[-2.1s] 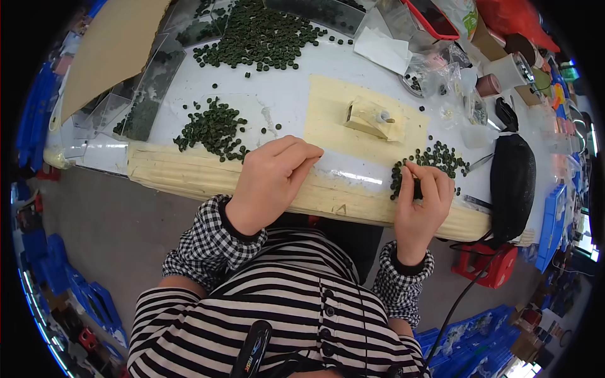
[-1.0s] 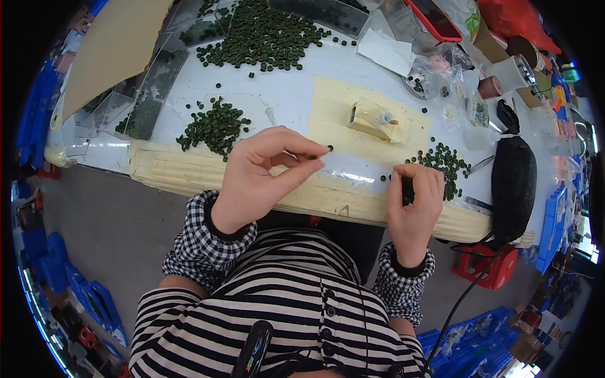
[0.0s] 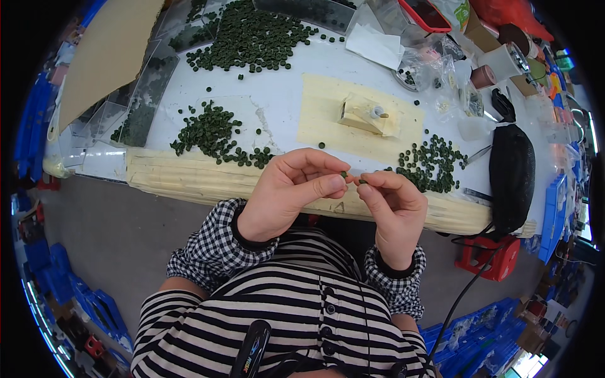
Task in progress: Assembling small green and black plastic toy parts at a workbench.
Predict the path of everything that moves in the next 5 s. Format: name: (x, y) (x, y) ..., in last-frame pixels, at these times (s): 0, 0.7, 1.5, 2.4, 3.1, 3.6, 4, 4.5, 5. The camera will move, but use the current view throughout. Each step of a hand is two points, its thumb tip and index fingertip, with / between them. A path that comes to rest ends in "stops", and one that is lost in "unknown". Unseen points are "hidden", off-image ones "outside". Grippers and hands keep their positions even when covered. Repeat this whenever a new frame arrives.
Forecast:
small dark green plastic part: (362, 181) (352, 177) (360, 175) (350, 178) (346, 177) (344, 182) (345, 183) (347, 182) (346, 191)
left hand: (336, 180)/(344, 166) (337, 186)/(344, 172) (339, 190)/(348, 174) (338, 189)/(343, 172) (332, 186)/(343, 172) (330, 187)/(340, 173) (332, 189)/(342, 179) (335, 188)/(343, 175) (335, 195)/(342, 184)
right hand: (362, 190)/(364, 178) (352, 188)/(357, 176) (361, 183)/(367, 178) (351, 186)/(359, 176) (350, 196)/(354, 178) (347, 201)/(348, 184) (348, 204)/(348, 184) (351, 203)/(352, 182) (346, 209)/(347, 191)

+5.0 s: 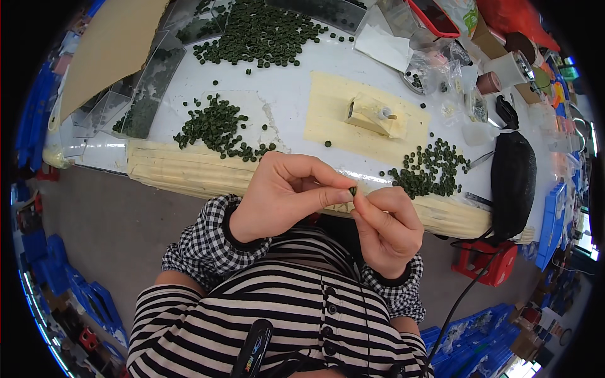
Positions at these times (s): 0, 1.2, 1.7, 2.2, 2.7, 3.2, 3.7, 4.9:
small dark green plastic part: (353, 191) (351, 189) (338, 170) (326, 154) stops
small dark green plastic part: hidden hidden hidden hidden (379, 182) (366, 181) (353, 180) (351, 183)
left hand: (341, 195)/(348, 183) (338, 192)/(347, 182) (316, 160)/(325, 151) (267, 124)/(264, 117) (300, 152)/(304, 142) (339, 187)/(351, 169) (338, 191)/(347, 175) (335, 176)/(345, 186)
right hand: (351, 209)/(354, 191) (351, 206)/(355, 189) (387, 180)/(391, 175) (383, 178)/(388, 175) (379, 185)/(380, 182) (371, 185)/(366, 183) (354, 186)/(361, 180) (352, 197)/(356, 182)

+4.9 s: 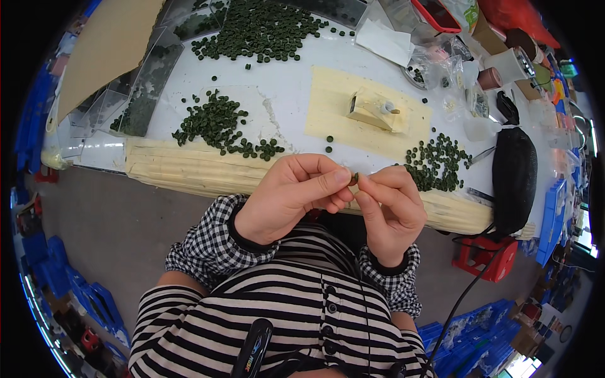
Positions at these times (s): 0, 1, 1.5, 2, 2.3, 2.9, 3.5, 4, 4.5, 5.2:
small dark green plastic part: (354, 179) (355, 176) (353, 182) (354, 184) (355, 184) (351, 185) (350, 185) (351, 184) (350, 183) (324, 168)
left hand: (338, 171)/(348, 182) (340, 183)/(351, 170) (339, 188)/(349, 177) (337, 191)/(347, 180) (338, 192)/(348, 178) (335, 189)/(347, 180) (333, 189)/(345, 179) (332, 190)/(344, 181) (332, 188)/(345, 178) (310, 171)/(316, 162)
right hand: (355, 193)/(360, 178) (354, 197)/(358, 177) (354, 202)/(356, 182) (352, 203)/(359, 184) (352, 203)/(359, 184) (353, 201)/(356, 181) (348, 203)/(354, 183) (347, 204)/(353, 182) (347, 202)/(352, 182) (389, 185)/(397, 173)

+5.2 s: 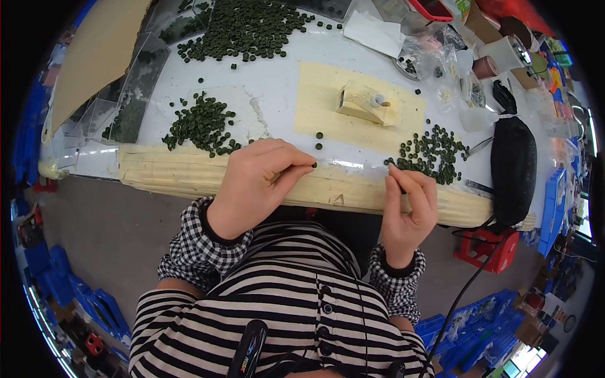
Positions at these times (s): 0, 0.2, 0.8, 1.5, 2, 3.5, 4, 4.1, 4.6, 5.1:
small dark green plastic part: (314, 165) (311, 156) (317, 151) stops
small dark green plastic part: hidden hidden hidden (358, 174) (356, 176) (343, 172) stops
small dark green plastic cap: hidden hidden (269, 148) (306, 162) (337, 174) hidden hidden hidden hidden hidden
left hand: (301, 169)/(307, 160) (300, 158)/(308, 149) (258, 154)/(259, 146) (326, 182)/(333, 168) (329, 181)/(336, 166) (331, 174)/(339, 172) (333, 183)/(342, 166) stops
right hand: (384, 180)/(391, 167) (392, 173)/(396, 167) (388, 168)/(392, 164) (359, 183)/(358, 166) (350, 187)/(356, 175) (343, 185)/(349, 173) (347, 191)/(354, 172) stops

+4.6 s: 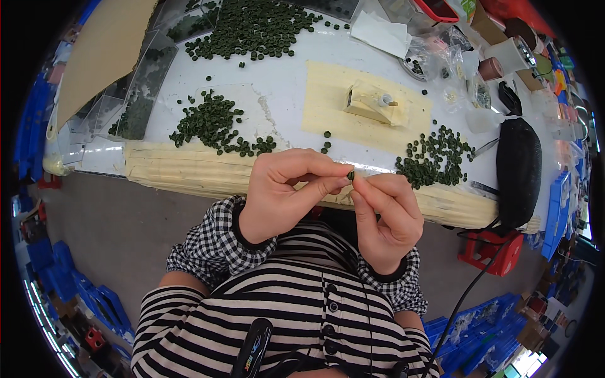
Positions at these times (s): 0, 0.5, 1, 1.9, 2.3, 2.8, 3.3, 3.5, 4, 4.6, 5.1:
small dark green plastic part: (351, 176) (353, 173) (353, 174) (322, 148) (311, 139) stops
small dark green plastic part: hidden hidden hidden hidden hidden hidden (380, 171) (378, 175) (354, 181) (356, 176) (350, 172)
left hand: (338, 182)/(348, 169) (337, 180)/(350, 166) (335, 181)/(349, 168) (301, 145)/(308, 136) (293, 136)/(300, 128) (268, 149)/(268, 140) (272, 149)/(271, 143) (270, 145)/(271, 139) (310, 155)/(335, 151) (336, 184)/(345, 169) (335, 173)/(344, 163)
right hand: (352, 192)/(357, 175) (352, 194)/(360, 173) (351, 194)/(358, 172) (404, 167)/(409, 153) (386, 168)/(392, 162) (388, 164)/(397, 162) (382, 171)/(387, 173) (380, 175)/(386, 177) (356, 181)/(361, 180) (360, 175)/(361, 177) (349, 183)/(359, 173)

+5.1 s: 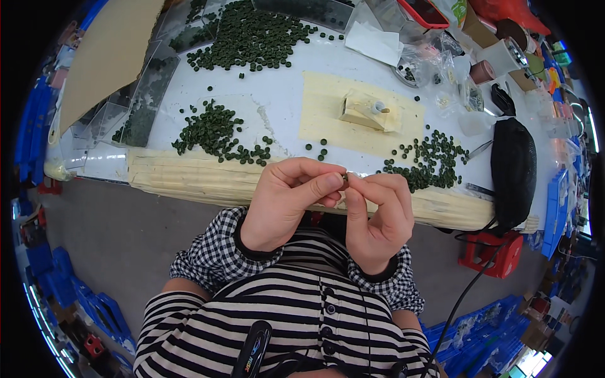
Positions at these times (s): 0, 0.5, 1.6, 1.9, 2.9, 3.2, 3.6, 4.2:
small dark green plastic part: (345, 177) hidden (345, 184) (344, 185) (343, 192) stops
left hand: (330, 178)/(339, 169) (331, 180)/(342, 171) (331, 191)/(339, 179) (329, 192)/(339, 179) (325, 198)/(334, 189) stops
right hand: (344, 188)/(353, 178) (342, 194)/(349, 177) (345, 204)/(349, 184) (342, 205)/(347, 184) (339, 210)/(343, 192) stops

